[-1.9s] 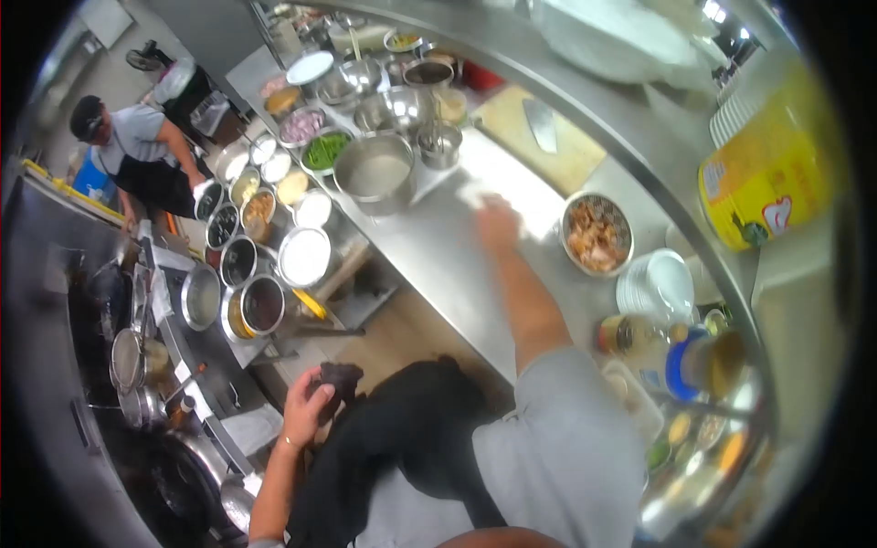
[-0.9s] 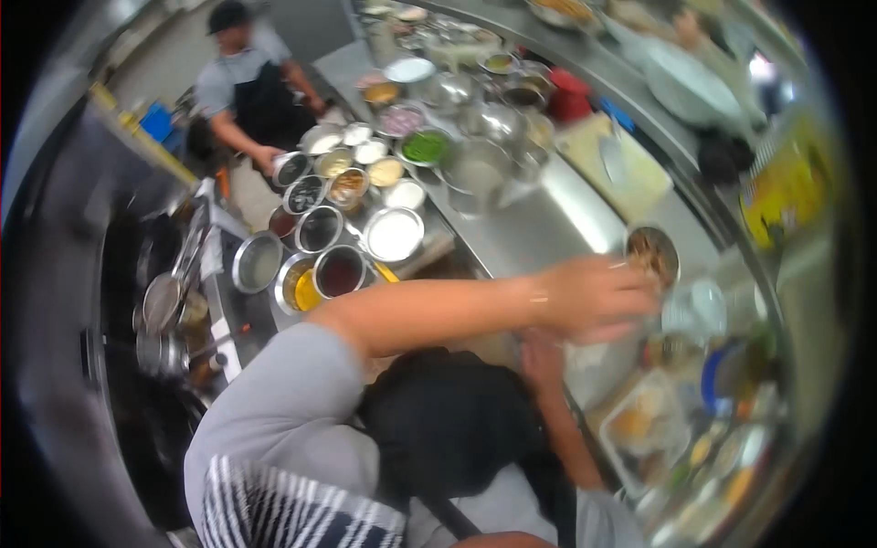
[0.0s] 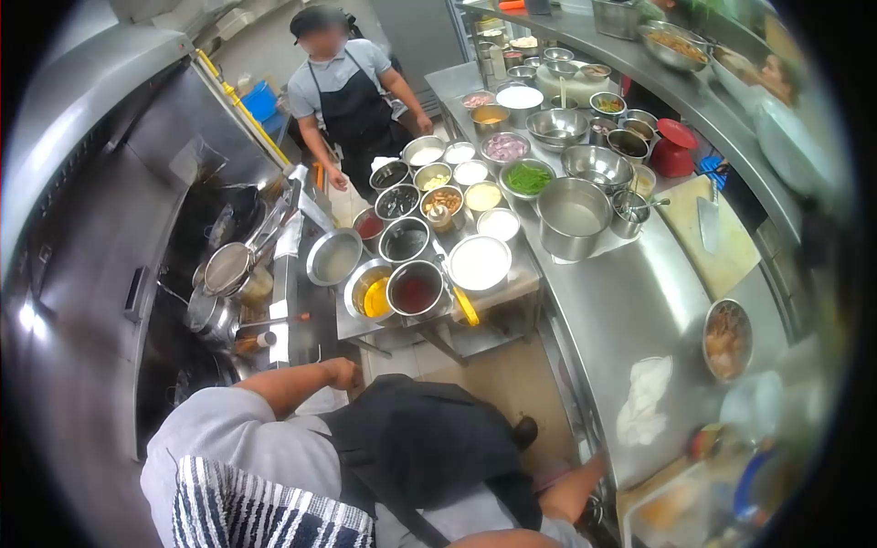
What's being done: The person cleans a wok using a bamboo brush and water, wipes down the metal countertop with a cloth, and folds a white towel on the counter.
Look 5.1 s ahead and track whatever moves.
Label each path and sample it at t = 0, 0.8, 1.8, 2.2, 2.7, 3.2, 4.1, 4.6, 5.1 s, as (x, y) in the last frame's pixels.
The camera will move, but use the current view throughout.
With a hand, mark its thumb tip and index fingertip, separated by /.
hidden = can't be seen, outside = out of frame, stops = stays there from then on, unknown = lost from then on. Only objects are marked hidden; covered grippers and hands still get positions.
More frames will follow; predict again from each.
white towel: (644, 400) (644, 400) (644, 400) (644, 400) (644, 400) (644, 400) (644, 400) (648, 380) (605, 317)
yellow seasoning packet: hidden hidden hidden (429, 328) (362, 254) (359, 236) (352, 113) (384, 87) hidden
left hand: (355, 387)/(356, 382) (360, 384)/(366, 380) (368, 396)/(373, 388) (365, 409)/(366, 403) (363, 423)/(367, 423) (369, 423)/(371, 423) (375, 420)/(376, 423) (407, 383)/(412, 384) (419, 407)/(421, 397)
right hand: (615, 433)/(613, 441) (614, 432)/(615, 437) (591, 447)/(598, 448) (463, 331)/(463, 334) (372, 243)/(374, 241) (369, 219)/(372, 219) (361, 165)/(366, 160) (634, 405)/(655, 379) (599, 334)/(603, 318)

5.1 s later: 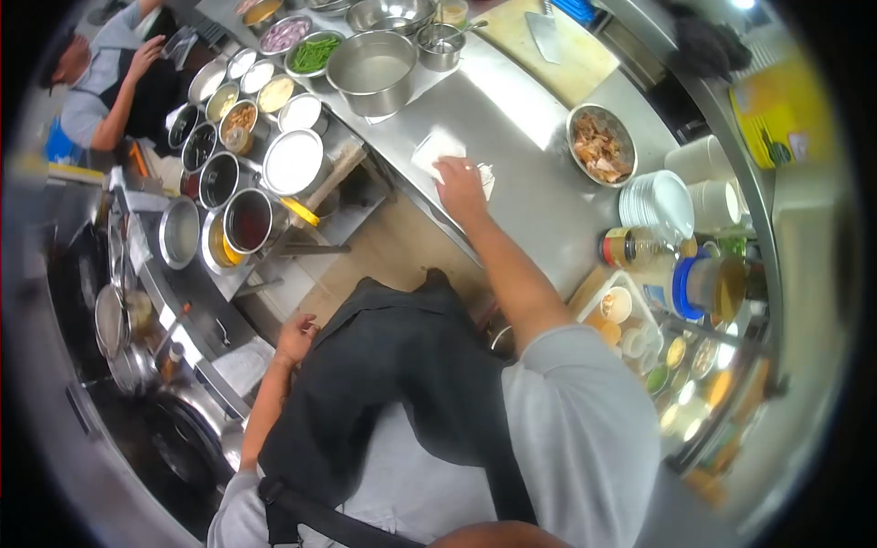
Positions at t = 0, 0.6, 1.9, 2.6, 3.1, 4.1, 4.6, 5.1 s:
white towel: (447, 158) (481, 160) (481, 234) (346, 289) (229, 331) (112, 427) (108, 386) (133, 362)
left hand: (316, 328)/(313, 316) (333, 406)/(330, 401) (324, 346)/(321, 330) (323, 260)/(335, 246) (192, 339)/(186, 323) (219, 461)/(217, 450) (235, 484)/(240, 478) (213, 467)/(221, 463)
right hand: (446, 177)/(444, 159) (472, 179)/(471, 169) (485, 263)/(472, 238) (380, 251)/(348, 249) (306, 304)/(296, 296) (93, 432)/(93, 422) (97, 385)/(95, 383) (133, 366)/(134, 364)

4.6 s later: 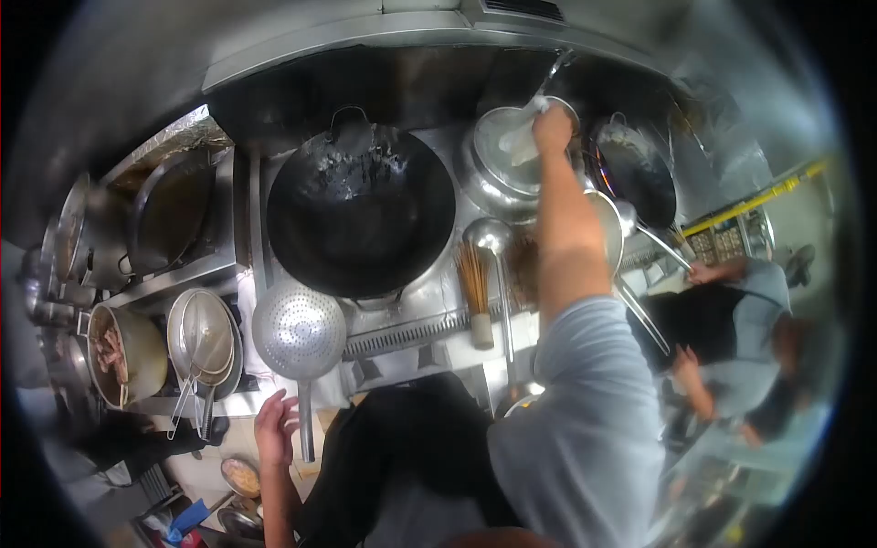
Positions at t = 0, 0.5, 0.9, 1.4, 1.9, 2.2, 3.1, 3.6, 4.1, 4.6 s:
white towel: (525, 136) (508, 151) (517, 120) (541, 94) (424, 169) (375, 183) (365, 187) (359, 171) (394, 210) (473, 289)
large black wok: (360, 211) (360, 211) (360, 211) (360, 211) (360, 211) (360, 211) (360, 211) (360, 211) (360, 211) (359, 191)
left hand: (277, 404)/(283, 392) (311, 388)/(313, 380) (389, 282)/(387, 266) (532, 149)/(508, 108) (421, 173)/(413, 150) (381, 213)/(391, 176) (360, 211)/(369, 176) (365, 212)/(362, 200) (393, 272)/(374, 265) (392, 248)/(361, 258)
right hand: (540, 113)/(544, 109) (503, 145)/(504, 145) (522, 100)/(530, 101) (549, 60)/(543, 51) (449, 145)/(423, 147) (379, 167)/(369, 168) (367, 167)/(361, 168) (352, 177)/(360, 176) (392, 200)/(403, 195) (485, 270)/(486, 272)

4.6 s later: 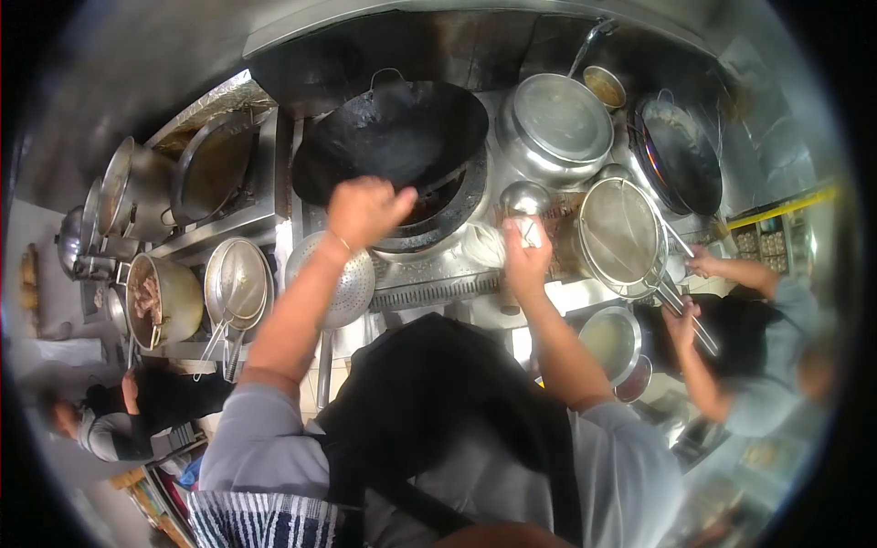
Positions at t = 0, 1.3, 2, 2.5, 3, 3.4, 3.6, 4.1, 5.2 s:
white towel: (493, 242) (466, 334) (409, 388) outside outside outside outside outside outside
large black wok: (391, 144) (387, 204) stops
left hand: (412, 195)/(383, 203) (416, 282)/(418, 268) (397, 406)/(409, 393) outside outside outside outside outside outside
right hand: (507, 224)/(508, 226) (482, 325)/(483, 323) outside outside outside outside outside outside outside

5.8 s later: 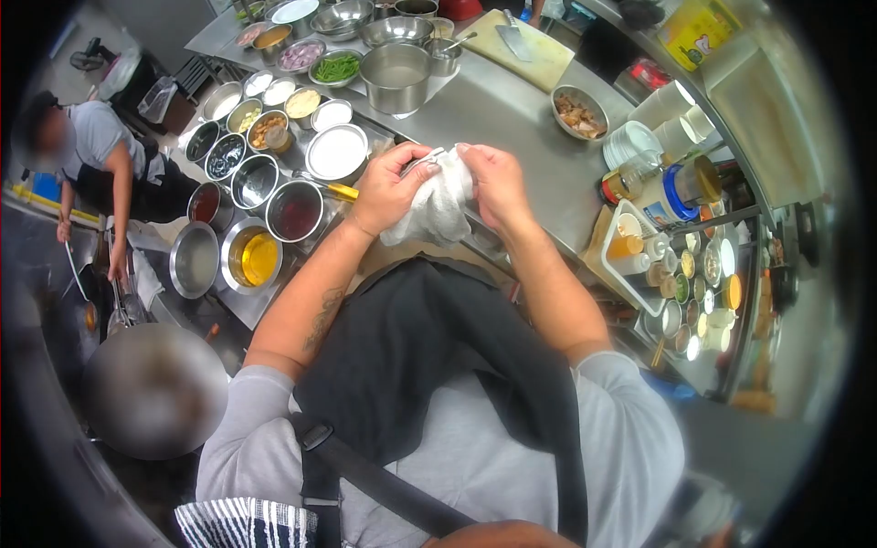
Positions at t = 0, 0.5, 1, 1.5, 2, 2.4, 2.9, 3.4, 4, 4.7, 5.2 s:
white towel: (436, 200) (440, 207) (427, 216) (458, 204) (476, 197) (513, 126) (559, 101) (558, 96) (521, 114) (510, 142) (511, 146)
left hand: (432, 167)/(436, 154) (436, 180)/(440, 171) (434, 186)/(437, 177) (363, 189)/(368, 187) (388, 156)/(386, 138) (446, 60)/(449, 58) (479, 36)/(482, 38) (492, 33)/(494, 36) (521, 28)/(517, 22) (480, 194)/(485, 183) (484, 184)/(483, 180)
right hand: (461, 145)/(451, 158) (455, 154)/(445, 165) (449, 168)/(442, 173) (564, 141)/(555, 144) (600, 156)/(593, 150) (618, 113)/(610, 109) (645, 108)/(639, 105) (634, 112)/(628, 110) (606, 135)/(602, 135) (569, 190)/(568, 184) (563, 189)/(562, 181)

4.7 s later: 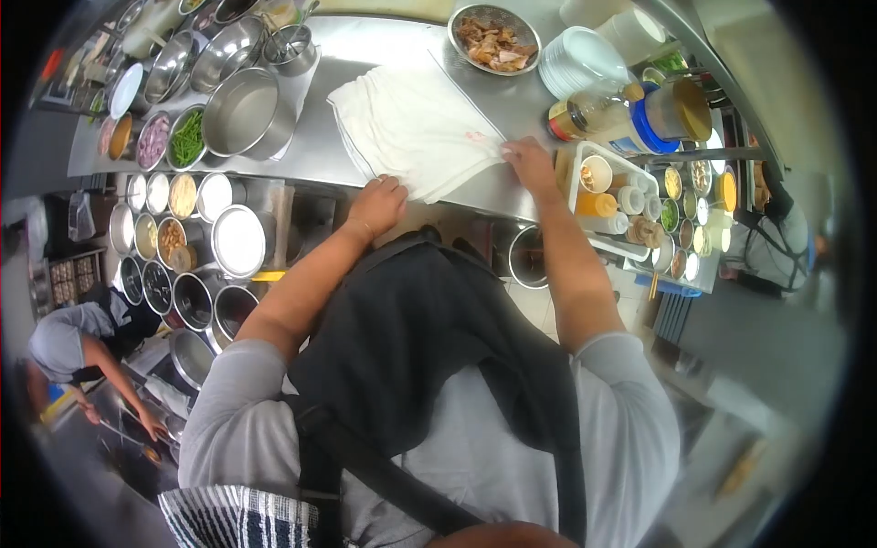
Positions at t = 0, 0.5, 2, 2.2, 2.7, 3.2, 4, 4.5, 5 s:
white towel: (414, 126) (417, 134) (417, 135) (418, 130) (428, 133) (455, 153) (421, 152) (413, 154) (425, 144)
left hand: (403, 208)/(402, 195) (402, 197)/(398, 191) (423, 217)/(413, 204) (417, 211)/(414, 198) (365, 164)/(363, 158) (372, 95)/(374, 93) (402, 105)/(402, 98) (401, 105)/(403, 94) (327, 59)/(324, 62)
right hand: (508, 155)/(506, 147) (500, 162)/(496, 149) (509, 168)/(505, 161) (510, 170)/(509, 165) (522, 158)/(525, 146) (543, 100)/(538, 96) (433, 103)/(427, 102) (423, 109)/(414, 104) (549, 108)/(543, 111)

